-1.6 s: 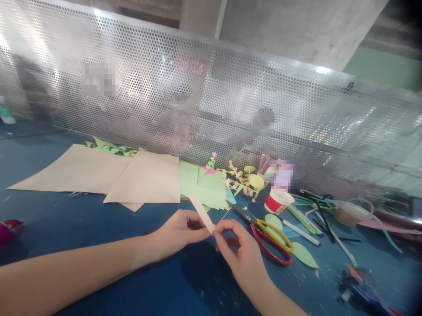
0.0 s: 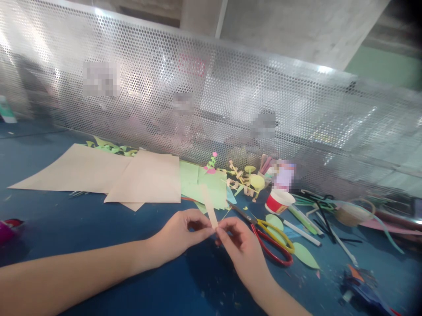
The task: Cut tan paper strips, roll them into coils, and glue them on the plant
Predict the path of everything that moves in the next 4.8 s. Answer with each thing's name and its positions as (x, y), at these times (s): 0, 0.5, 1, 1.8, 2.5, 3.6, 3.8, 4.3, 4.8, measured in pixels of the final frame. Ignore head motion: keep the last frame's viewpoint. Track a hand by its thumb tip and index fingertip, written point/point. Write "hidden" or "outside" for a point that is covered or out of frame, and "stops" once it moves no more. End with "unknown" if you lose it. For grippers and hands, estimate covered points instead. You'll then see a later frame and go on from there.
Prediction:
tan paper strip: (210, 208) (217, 207) (225, 207) (235, 218) (233, 216) (214, 226) (215, 225) (212, 230) (211, 232)
left hand: (213, 231)/(211, 234) (212, 231)/(211, 232) (210, 229)/(210, 233) (211, 231)/(209, 235) (210, 231)/(211, 237) (210, 231)/(216, 236) (213, 232)/(214, 235) (211, 221)/(211, 233) (211, 219)/(207, 231)
right hand: (219, 229)/(219, 231) (217, 230)/(218, 230) (216, 229)/(214, 227) (217, 227)/(216, 228) (218, 227)/(220, 227) (219, 231)/(216, 233) (218, 230)/(217, 235) (220, 226)/(217, 223) (220, 229)/(217, 222)

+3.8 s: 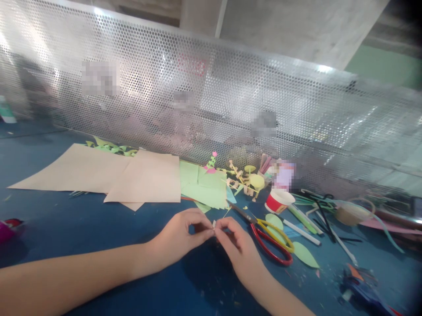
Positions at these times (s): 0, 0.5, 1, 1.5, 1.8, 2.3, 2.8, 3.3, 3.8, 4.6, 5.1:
tan paper strip: (214, 225) (212, 229) (211, 232) (210, 235) (213, 236) (214, 239) (216, 229) stops
left hand: (213, 231)/(214, 234) (210, 220)/(211, 232) (210, 219)/(207, 231) (212, 222)/(210, 231) (212, 224)/(211, 231) (214, 225)/(215, 235) (210, 231)/(216, 232) stops
right hand: (218, 229)/(216, 235) (220, 225)/(216, 222) (220, 229)/(217, 222) (217, 229)/(214, 227) (220, 228)/(218, 226) (222, 229)/(220, 229) (221, 233)/(220, 233) stops

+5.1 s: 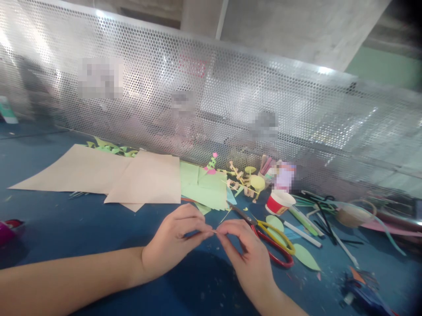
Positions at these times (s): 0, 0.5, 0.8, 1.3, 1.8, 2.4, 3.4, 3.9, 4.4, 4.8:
tan paper strip: (214, 231) (212, 231) (209, 233) (204, 254) (208, 222) (208, 217) (218, 218) (222, 218) (222, 220) (216, 221)
left hand: (210, 232)/(212, 234) (214, 227)/(212, 234) (213, 222)/(208, 233) (214, 228)/(210, 235) (212, 233)/(214, 238) (215, 233)/(215, 236) (212, 235)/(210, 239) stops
right hand: (223, 236)/(219, 236) (226, 226)/(223, 217) (219, 236)/(215, 231) (218, 238)/(213, 234) (220, 235)/(219, 237) (221, 233)/(221, 228) (217, 232)/(216, 235) (220, 229)/(219, 232) (219, 236)/(218, 235) (219, 235)/(214, 233)

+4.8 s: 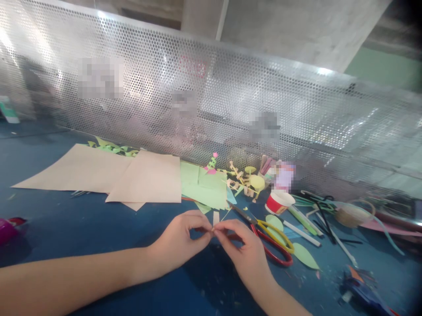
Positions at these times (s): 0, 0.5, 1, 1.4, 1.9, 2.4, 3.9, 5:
tan paper strip: (216, 219) (214, 229) (211, 238) (209, 234) (213, 224) (215, 222) (218, 225) (216, 222)
left hand: (210, 233)/(215, 239) (212, 231)/(216, 235) (212, 224)/(213, 233) (211, 221)/(212, 229) (212, 227)/(214, 233) (213, 228)/(214, 234) (212, 221)/(214, 220) (216, 228)/(221, 220)
right hand: (219, 233)/(214, 230) (220, 229)/(217, 230) (219, 224)/(216, 224) (215, 235)/(215, 231) (219, 229)/(220, 229) (219, 229)/(217, 223) (222, 228)/(220, 228) (223, 224)/(221, 222)

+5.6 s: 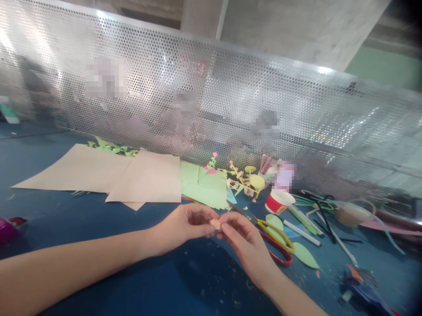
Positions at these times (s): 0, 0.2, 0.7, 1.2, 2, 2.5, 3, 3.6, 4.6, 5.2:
right hand: (224, 223)/(222, 223) (223, 224)/(222, 220) (222, 224)/(220, 222) (221, 225)/(221, 224) (217, 226)/(222, 224) (220, 225)/(220, 221) (218, 224)/(218, 223) (216, 227)/(220, 234) (217, 226)/(221, 234) (218, 224)/(220, 233)

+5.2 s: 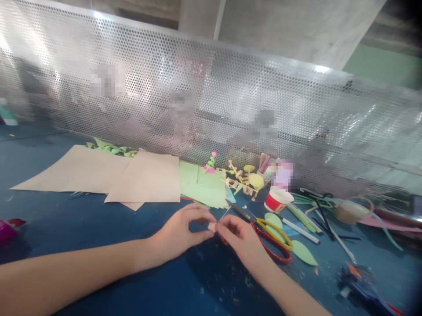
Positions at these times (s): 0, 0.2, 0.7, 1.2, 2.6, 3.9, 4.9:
tan paper strip: (212, 226) (218, 220) (211, 221) (212, 222) (212, 227) (212, 229) (212, 225)
left hand: (214, 234)/(218, 226) (215, 224)/(220, 224) (212, 221)/(218, 222) (215, 228)/(222, 217) (217, 234)/(227, 227) (216, 238)/(214, 230) (214, 232)/(215, 226)
right hand: (216, 223)/(219, 232) (220, 220)/(217, 227) (218, 228)/(215, 222) (220, 226)/(218, 223) (222, 231)/(219, 233) (221, 236)/(217, 238) (222, 231)/(218, 231)

